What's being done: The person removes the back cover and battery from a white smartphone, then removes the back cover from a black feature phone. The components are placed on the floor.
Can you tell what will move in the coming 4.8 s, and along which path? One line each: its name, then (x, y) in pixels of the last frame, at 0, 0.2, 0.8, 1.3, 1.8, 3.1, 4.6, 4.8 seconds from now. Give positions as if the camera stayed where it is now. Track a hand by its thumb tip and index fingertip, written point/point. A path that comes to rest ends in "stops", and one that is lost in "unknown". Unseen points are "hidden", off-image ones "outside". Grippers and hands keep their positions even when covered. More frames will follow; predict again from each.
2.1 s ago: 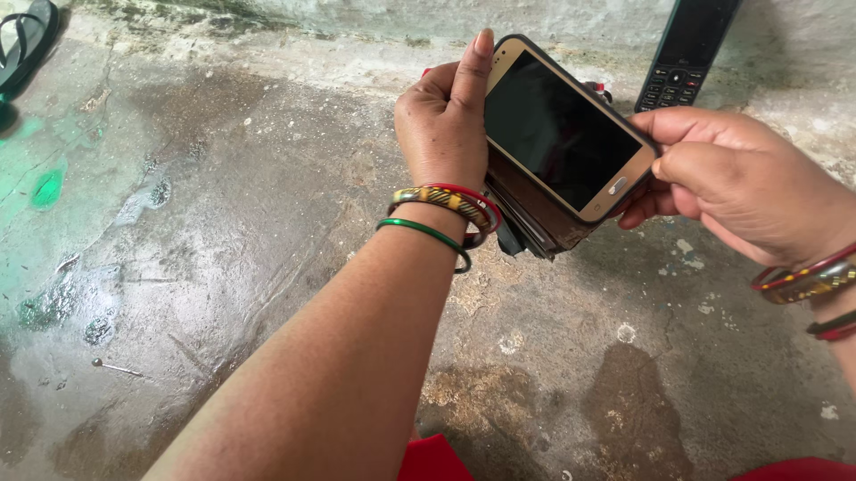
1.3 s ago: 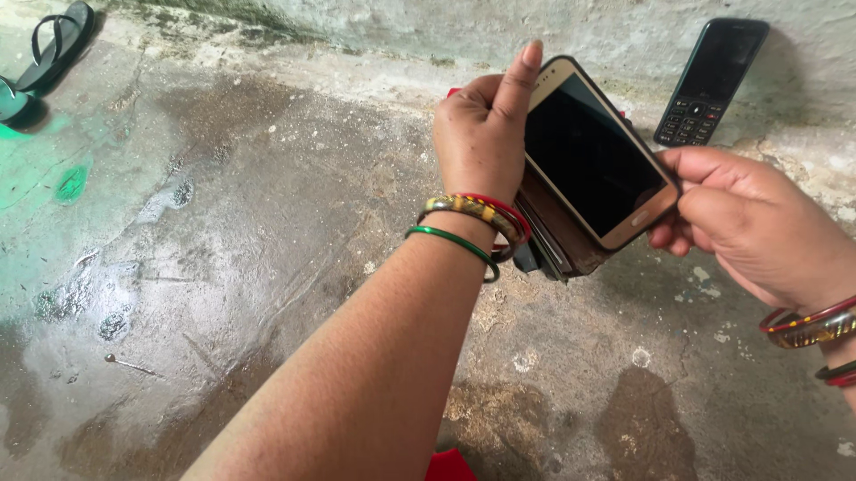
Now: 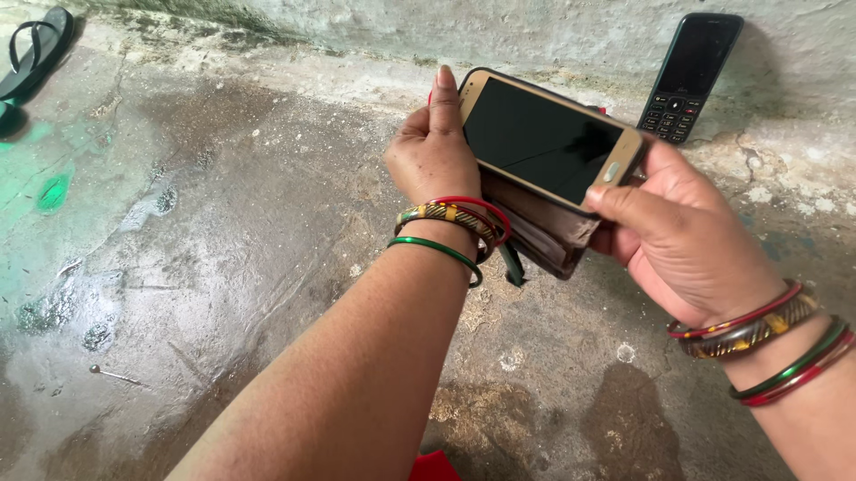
gold and white smartphone: (546, 140) (539, 143) (561, 144) (567, 140) (566, 140) (557, 137) (546, 126) (559, 120)
brown wallet phone case: (538, 216) (529, 221) (542, 221) (544, 217) (544, 217) (533, 215) (575, 133) (588, 117)
left hand: (445, 68)/(466, 114) (444, 62)/(461, 110) (477, 60)/(493, 118) (477, 50)/(489, 94) (472, 53)/(491, 94) (455, 57)/(481, 98) (593, 131)/(496, 99) (611, 161)/(504, 78)
right hand: (586, 193)/(577, 143) (586, 215)/(599, 106) (598, 219)/(605, 124) (603, 222)/(617, 122) (605, 230)/(620, 119) (602, 228)/(608, 121) (608, 191)/(592, 148) (609, 196)/(601, 144)

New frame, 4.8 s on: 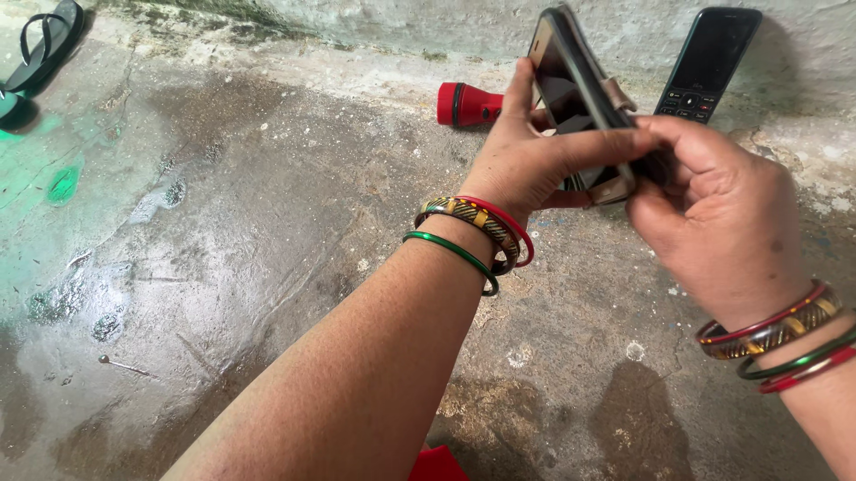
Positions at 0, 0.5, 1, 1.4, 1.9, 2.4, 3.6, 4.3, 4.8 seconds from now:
gold and white smartphone: (578, 107) (576, 108) (556, 118) (570, 118) (623, 161) (624, 157) (625, 155) (613, 129) (631, 116)
brown wallet phone case: (609, 104) (597, 105) (575, 118) (596, 118) (643, 193) (638, 195) (638, 199) (637, 174) (651, 168)
left hand: (633, 149)/(521, 65) (627, 184)/(524, 74) (582, 162)/(525, 82) (587, 178)/(533, 48) (616, 243)/(656, 73) (580, 226)/(679, 94) (596, 218)/(690, 105) (585, 183)/(675, 64) (589, 170)/(706, 52)
right hand: (629, 185)/(622, 131) (619, 184)/(619, 126) (597, 198)/(591, 151) (653, 138)/(645, 103) (676, 151)/(666, 96) (677, 152)/(655, 107) (689, 146)/(661, 109) (682, 143)/(657, 96) (699, 125)/(693, 76)

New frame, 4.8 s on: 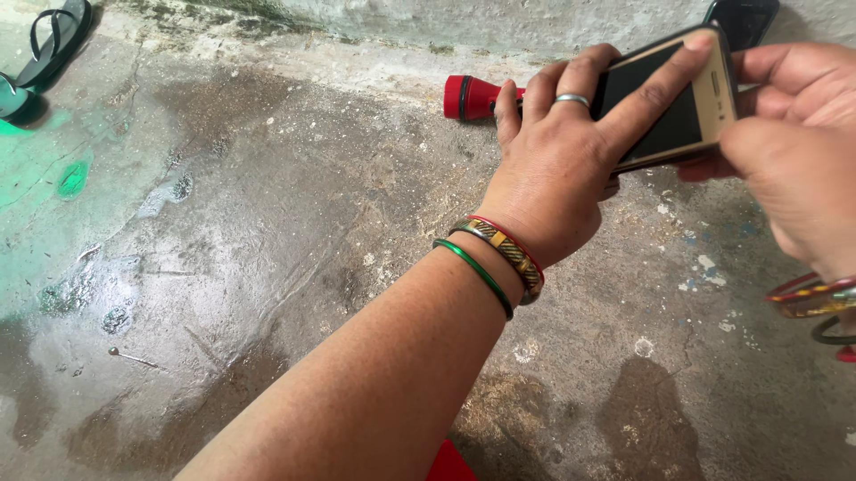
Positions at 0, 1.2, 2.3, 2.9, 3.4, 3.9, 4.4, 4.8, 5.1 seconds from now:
gold and white smartphone: (642, 107) (621, 96) (541, 77) (567, 88) (557, 74) (591, 105) (568, 123) (591, 128) (585, 143)
brown wallet phone case: (662, 160) (668, 134) (650, 248) (650, 245) (632, 243) stops
left hand: (599, 162)/(721, 39) (595, 145)/(624, 68) (556, 79)/(540, 62) (582, 98)/(564, 77) (580, 113)/(544, 27) (584, 87)/(559, 67) (575, 125)/(549, 116) (597, 121)/(572, 101) (599, 119)/(573, 109)
right hand: (712, 116)/(706, 66) (700, 135)/(715, 58) (710, 210)/(700, 166) (712, 234)/(718, 170) (632, 137)/(596, 109) (634, 127)/(579, 119) (602, 136)/(578, 112) (632, 124)/(613, 121) (628, 140)/(616, 132)

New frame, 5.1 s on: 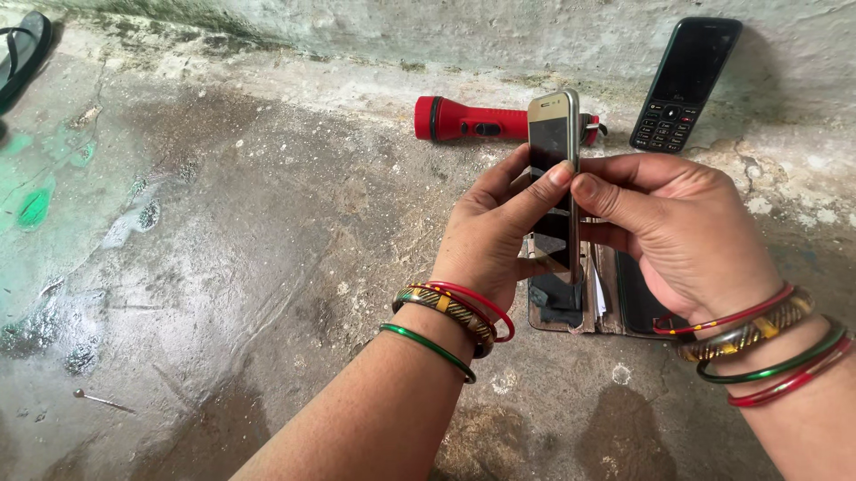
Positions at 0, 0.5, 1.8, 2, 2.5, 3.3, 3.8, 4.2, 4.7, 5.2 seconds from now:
gold and white smartphone: (555, 186) (561, 174) (566, 172) (580, 179) (592, 189) (593, 217) (516, 187) (550, 173) (547, 191) (617, 213)
left hand: (566, 168)/(543, 147) (582, 171)/(561, 148) (598, 208)/(547, 134) (605, 224)/(546, 137) (607, 222)/(569, 146) (614, 255)/(573, 149) (527, 193)/(498, 148) (507, 138)/(501, 147) (496, 137)/(509, 136) (633, 269)/(598, 166)
right hand: (597, 184)/(586, 174) (610, 171)/(600, 165) (623, 169)/(613, 164) (615, 174)/(608, 167) (624, 187)/(608, 99) (626, 218)/(595, 113) (571, 234)/(553, 166) (590, 199)/(558, 176) (603, 188)/(575, 179) (679, 123)/(636, 155)

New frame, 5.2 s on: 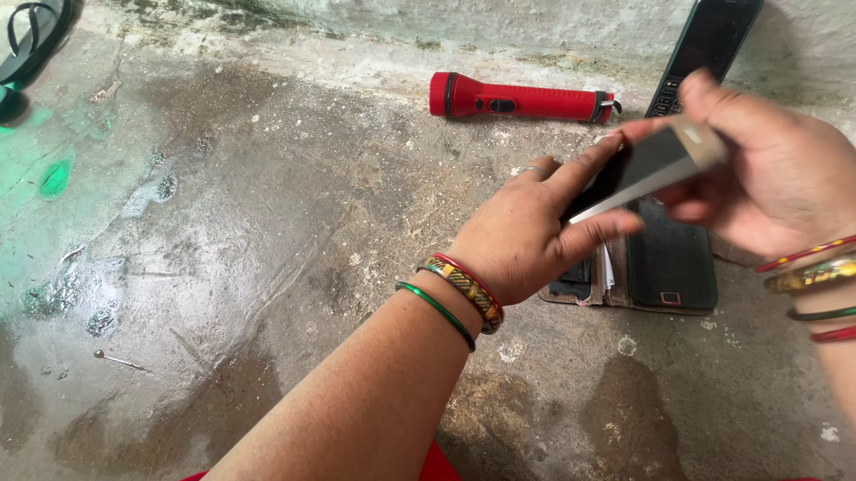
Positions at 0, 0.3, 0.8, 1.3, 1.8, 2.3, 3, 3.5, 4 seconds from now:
gold and white smartphone: (629, 180) (585, 158) (566, 178) (544, 181) (569, 206) (577, 218) (599, 183) (585, 123) (604, 53)
left hand: (644, 231)/(611, 133) (596, 202)/(573, 115) (535, 116)/(543, 128) (520, 108)/(505, 139) (553, 129)/(557, 145) (609, 204)/(560, 152) (593, 211)/(570, 160) (518, 73)/(533, 89) (573, 32)/(557, 7)
right hand: (696, 87)/(650, 122) (601, 150)/(581, 149) (581, 172)/(561, 140) (589, 227)/(567, 199) (605, 237)/(591, 222) (601, 231)/(576, 186) (636, 159)/(633, 135) (645, 126)/(669, 111) (675, 102)/(669, 15)

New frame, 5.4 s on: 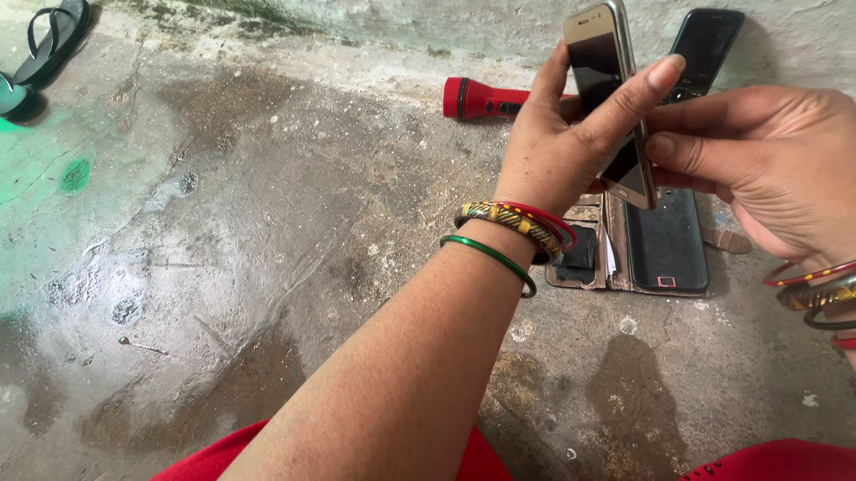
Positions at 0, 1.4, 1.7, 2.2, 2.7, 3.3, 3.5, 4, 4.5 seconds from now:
gold and white smartphone: (610, 104) (622, 113) (619, 118) (607, 146) (612, 162) (623, 139) (632, 132) (624, 122) (627, 139)
left hand: (671, 81)/(579, 46) (653, 136)/(593, 60) (626, 150)/(584, 67) (627, 172)/(593, 87) (647, 210)/(593, 100) (635, 200)/(598, 50) (641, 202)/(610, 39) (635, 193)/(599, 50) (629, 206)/(605, 56)
right hand: (666, 143)/(647, 121) (659, 158)/(621, 71) (660, 161)/(632, 75) (630, 178)/(609, 90) (640, 201)/(632, 72) (644, 185)/(624, 75) (645, 182)/(637, 42) (635, 158)/(620, 30) (640, 146)/(628, 53)

